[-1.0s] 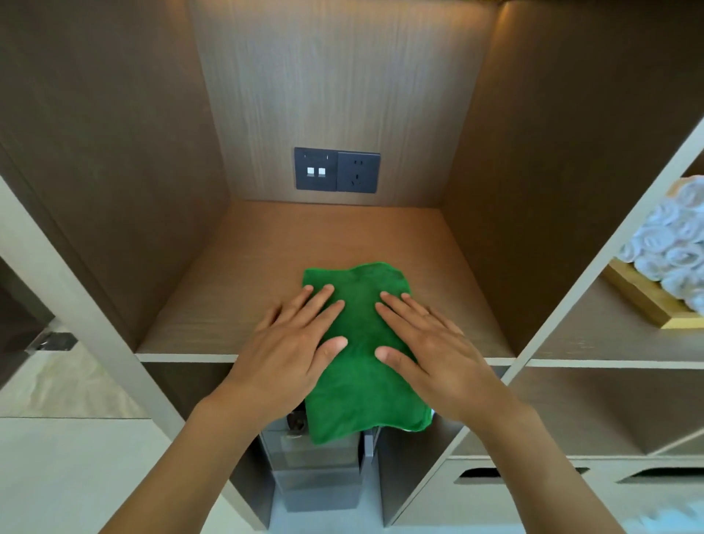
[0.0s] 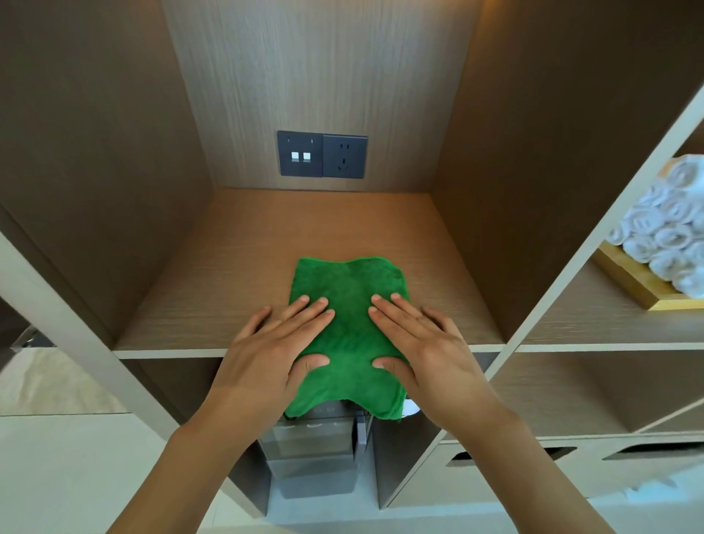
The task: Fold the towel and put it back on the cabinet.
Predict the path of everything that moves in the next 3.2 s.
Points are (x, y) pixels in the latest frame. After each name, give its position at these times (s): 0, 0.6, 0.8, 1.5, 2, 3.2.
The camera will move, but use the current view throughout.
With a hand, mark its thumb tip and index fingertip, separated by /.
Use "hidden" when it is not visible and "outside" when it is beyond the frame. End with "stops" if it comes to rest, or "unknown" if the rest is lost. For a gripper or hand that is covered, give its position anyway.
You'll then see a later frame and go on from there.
green towel: (349, 335) (353, 327) (354, 307) (337, 297) (388, 242) (400, 202)
left hand: (325, 349)/(329, 307) (313, 306)/(321, 283) (305, 250)/(305, 221) (324, 328)/(327, 282) (346, 269)/(364, 248) (377, 238)/(384, 213)
right hand: (377, 354)/(375, 306) (393, 305)/(394, 292) (396, 247)/(399, 227) (348, 326)/(350, 280) (400, 261)/(407, 232) (398, 233)/(410, 211)

